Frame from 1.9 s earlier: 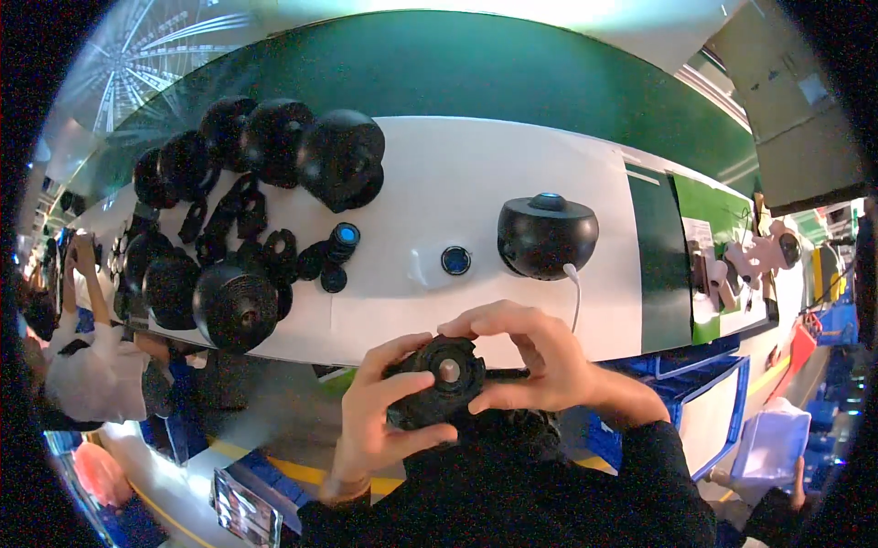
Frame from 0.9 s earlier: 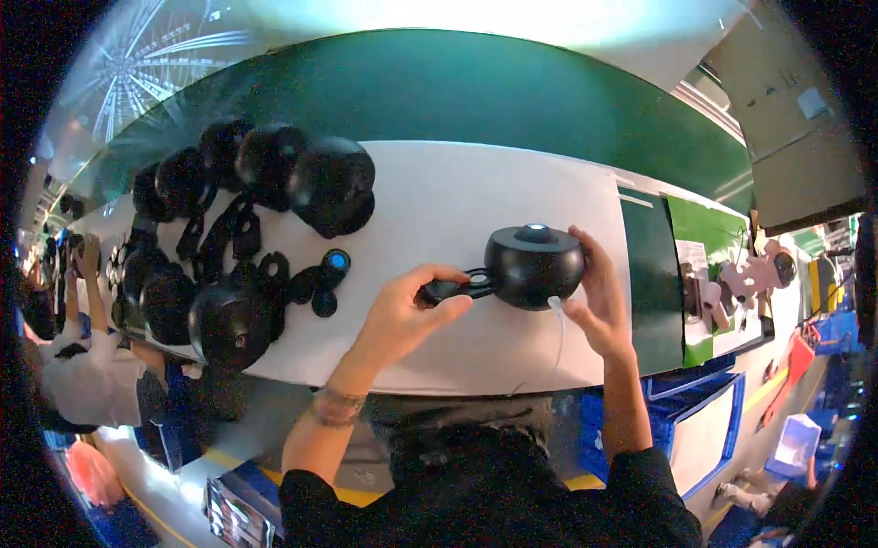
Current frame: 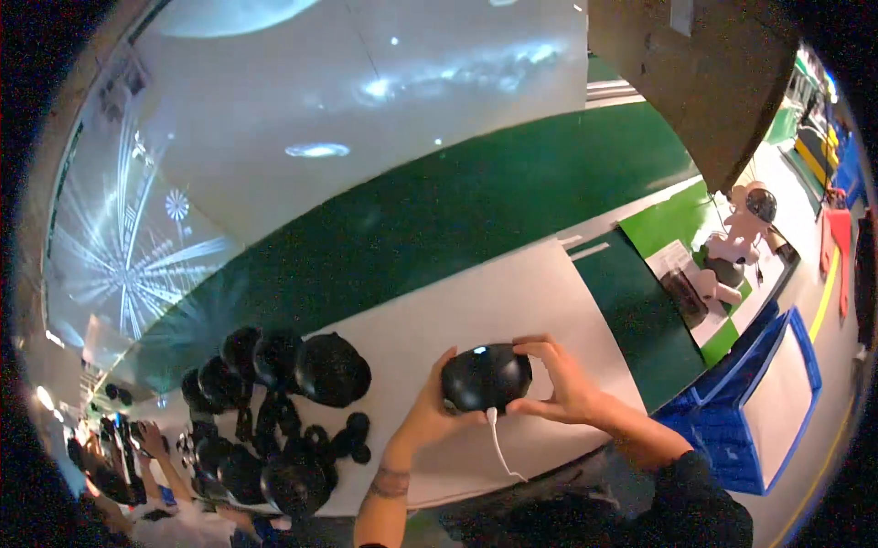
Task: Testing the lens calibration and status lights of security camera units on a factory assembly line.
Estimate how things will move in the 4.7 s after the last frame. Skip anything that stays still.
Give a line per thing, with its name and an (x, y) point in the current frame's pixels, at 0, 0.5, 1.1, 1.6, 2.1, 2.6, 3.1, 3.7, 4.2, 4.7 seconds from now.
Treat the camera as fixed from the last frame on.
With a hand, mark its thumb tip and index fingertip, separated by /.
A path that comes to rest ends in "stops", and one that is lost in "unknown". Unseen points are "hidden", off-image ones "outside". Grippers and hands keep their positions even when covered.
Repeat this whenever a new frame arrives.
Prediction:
black round projector: (486, 378) (485, 384) (494, 383) (508, 368) (510, 363) (494, 389) stops
left hand: (488, 418)/(452, 346) (482, 413)/(462, 357) (493, 405)/(472, 360) (505, 396)/(475, 350) (508, 400)/(480, 341) (493, 415)/(471, 363) (487, 413)/(467, 365) (484, 413)/(464, 363) (485, 414)/(464, 363) (464, 419)/(439, 351)
right hand: (512, 409)/(519, 347) (483, 355)/(470, 339) (493, 349)/(481, 345) (507, 334)/(491, 326) (516, 313)/(501, 316) (499, 349)/(480, 342) (490, 354)/(474, 351) (492, 350)/(477, 346) (497, 338)/(490, 331) (532, 323)/(531, 312)

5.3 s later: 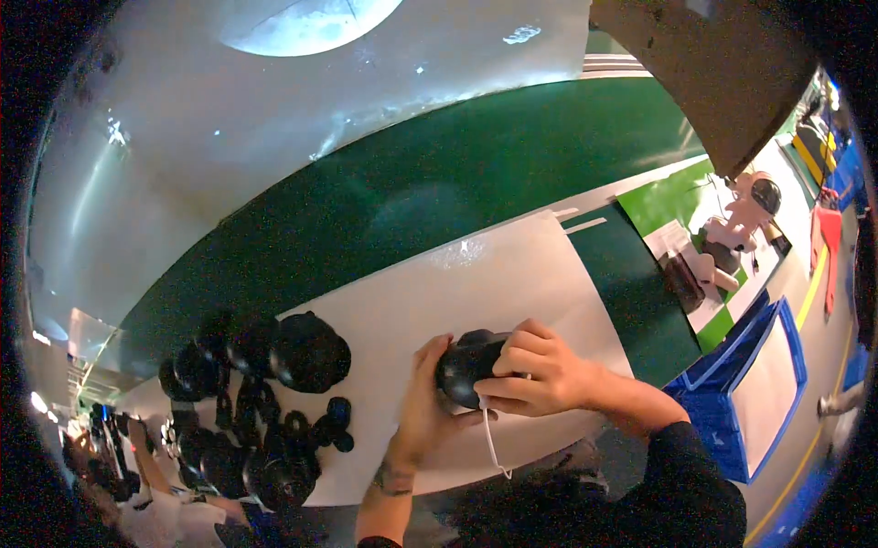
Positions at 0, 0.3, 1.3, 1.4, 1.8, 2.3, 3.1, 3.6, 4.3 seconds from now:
black round projector: (475, 369) (479, 369) (468, 368) (481, 363) (486, 361) (486, 360) (477, 353) (484, 364) (387, 205)
white power cable: (491, 443) (494, 438) hidden hidden hidden hidden hidden (509, 470) hidden
left hand: (491, 417)/(443, 343) (496, 410)/(449, 337) (465, 398)/(413, 362) (474, 412)/(422, 355) (472, 411)/(421, 353) (460, 405)/(416, 353) (481, 352)/(494, 339) (455, 366)/(433, 336) (400, 213)/(339, 196)
right hand: (490, 396)/(483, 390) (494, 399)/(484, 383) (497, 399)/(464, 338) (501, 399)/(469, 335) (501, 397)/(473, 335) (496, 395)/(467, 333) (473, 419)/(473, 407) (510, 429)/(495, 425) (482, 427)/(489, 416)

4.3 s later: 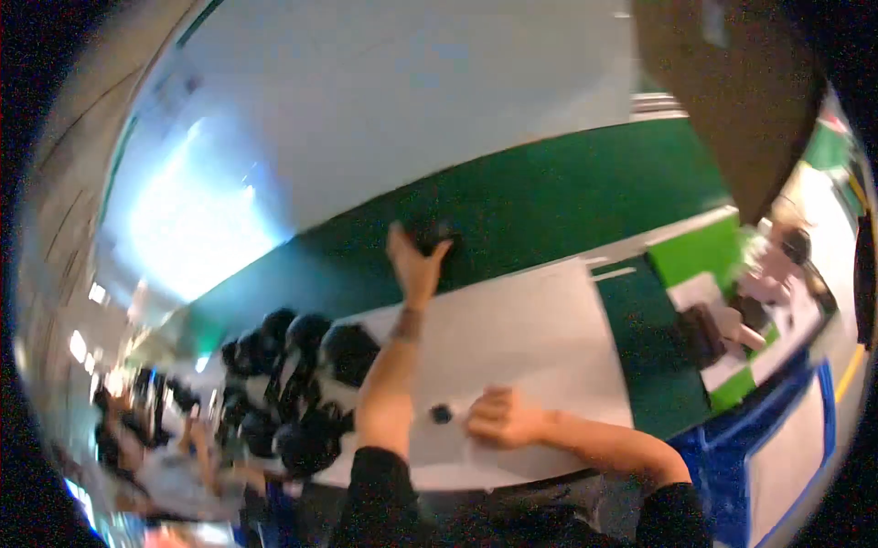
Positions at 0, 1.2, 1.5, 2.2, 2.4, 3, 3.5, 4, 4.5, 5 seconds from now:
black round projector: (431, 237) (291, 307) stops
black round projector: (307, 444) (292, 449) (295, 449) (307, 472) (316, 465) (301, 422) stops
black round projector: (350, 353) (350, 353) (350, 353) (350, 353) (350, 353) (350, 353) hidden hidden hidden (467, 398)
left hand: (443, 245)/(392, 225) (334, 437)/(274, 450) (329, 450)/(270, 454) (344, 484)/(282, 475) (353, 479)/(296, 470) (328, 457)/(272, 443) (344, 346)/(320, 320) unknown
right hand: (471, 437)/(477, 429) (504, 379)/(503, 375) (502, 382)/(500, 376) (503, 383)/(500, 375) (504, 382)/(501, 376) (501, 388)/(498, 379) (461, 387)/(462, 379) (465, 356)/(468, 342) (505, 371)/(508, 337) (513, 415)/(507, 387)

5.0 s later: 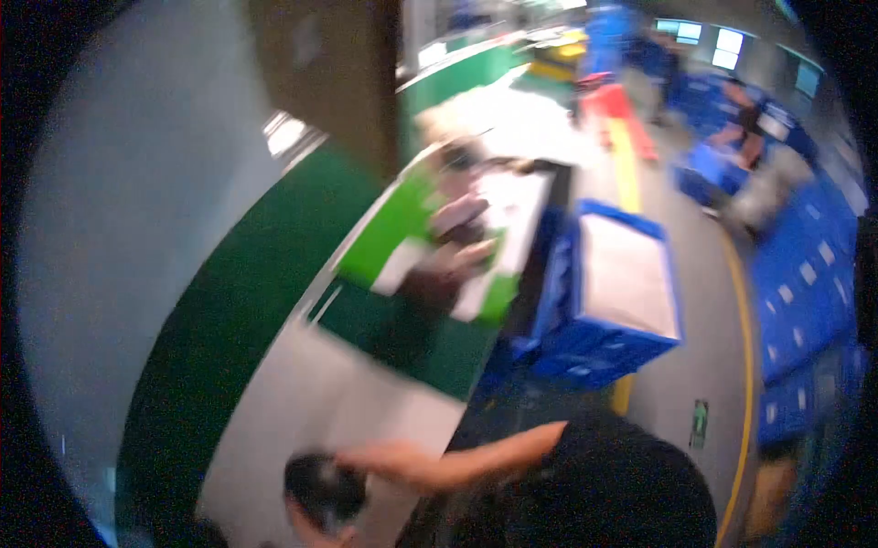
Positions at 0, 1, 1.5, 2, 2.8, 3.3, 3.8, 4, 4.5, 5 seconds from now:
black round projector: (325, 489) (318, 486) (325, 491) (322, 454) (323, 454) (329, 460) (335, 458) (336, 456) (332, 465) (326, 456)
white power cable: hidden (394, 472) (402, 484) (380, 483) (380, 483) (386, 463) (370, 477) stops
left hand: (364, 508)/(301, 472) (373, 509)/(310, 463) (377, 510)/(316, 467) (348, 490)/(294, 441) (358, 481)/(303, 445) (382, 467)/(311, 465) (361, 480)/(361, 478) (353, 480)/(359, 477) (355, 485)/(362, 483) (351, 528)/(351, 523)
right hand: (374, 470)/(345, 456) (357, 475)/(339, 478) (363, 477)/(347, 483) (367, 468)/(316, 419) (366, 470)/(317, 422) (367, 451)/(343, 445) (360, 483)/(310, 419) stops

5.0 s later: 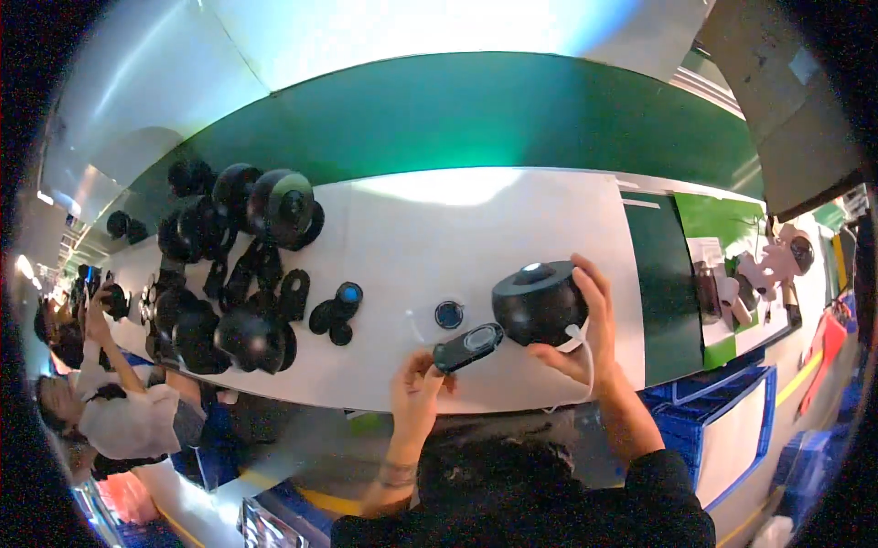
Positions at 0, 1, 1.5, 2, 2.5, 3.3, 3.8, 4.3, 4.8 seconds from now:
white power cable: (591, 370) (591, 370) (583, 376) (574, 382) (611, 423) (604, 334) (591, 334) (592, 339) (588, 360)
black slide disc tray: (466, 347) (191, 379) (194, 382) hidden hidden hidden hidden hidden hidden
left hand: (441, 364)/(443, 359) (197, 396)/(194, 397) (205, 400)/(191, 397) (533, 362)/(486, 302) (548, 345)/(508, 285) (423, 376)/(408, 361) (296, 297)/(282, 271) (301, 304)/(281, 265) (344, 295)/(319, 253)
right hand: (525, 350)/(575, 269) (534, 341)/(586, 257) (532, 346)/(585, 264) (531, 348)/(556, 314) (574, 356)/(593, 351) (590, 247)/(577, 241) (585, 253)/(580, 235) (586, 254)/(580, 231) (599, 245)/(586, 219)

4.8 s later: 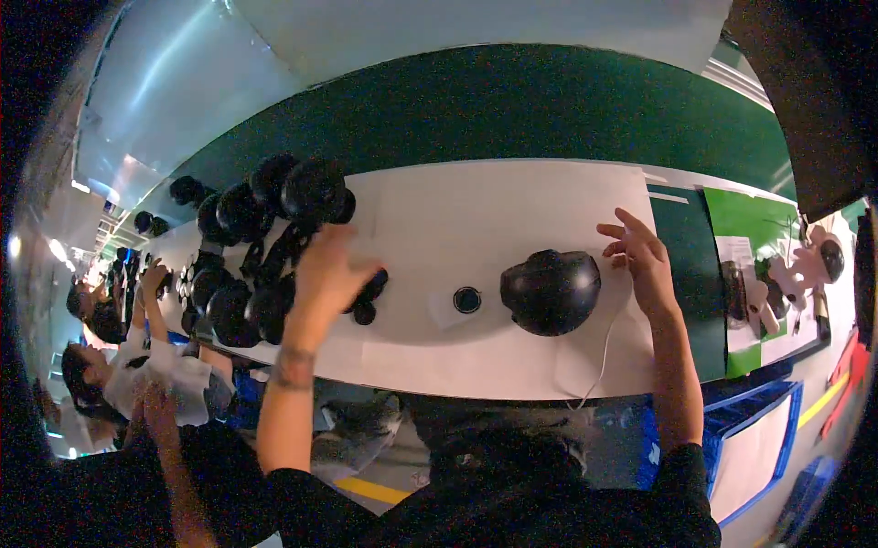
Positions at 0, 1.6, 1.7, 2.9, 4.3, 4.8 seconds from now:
black round projector: (550, 292) (550, 292) (550, 292) (539, 292) (538, 271) (525, 283)
white power cable: (606, 349) (606, 349) (606, 349) (606, 349) (606, 349) (587, 352)
white slide disc tray: (457, 301) (453, 322) (460, 324) hidden hidden hidden
left hand: (374, 274)/(351, 235) (466, 341)/(451, 296) (471, 345)/(455, 299) (498, 302)/(478, 259) (550, 316)/(512, 229) (513, 308)/(492, 256)
right hand: (623, 233)/(612, 208) (608, 242)/(602, 224) (607, 242)/(602, 222) (574, 312)/(575, 246) (578, 405)/(577, 306) (582, 318)/(592, 286)

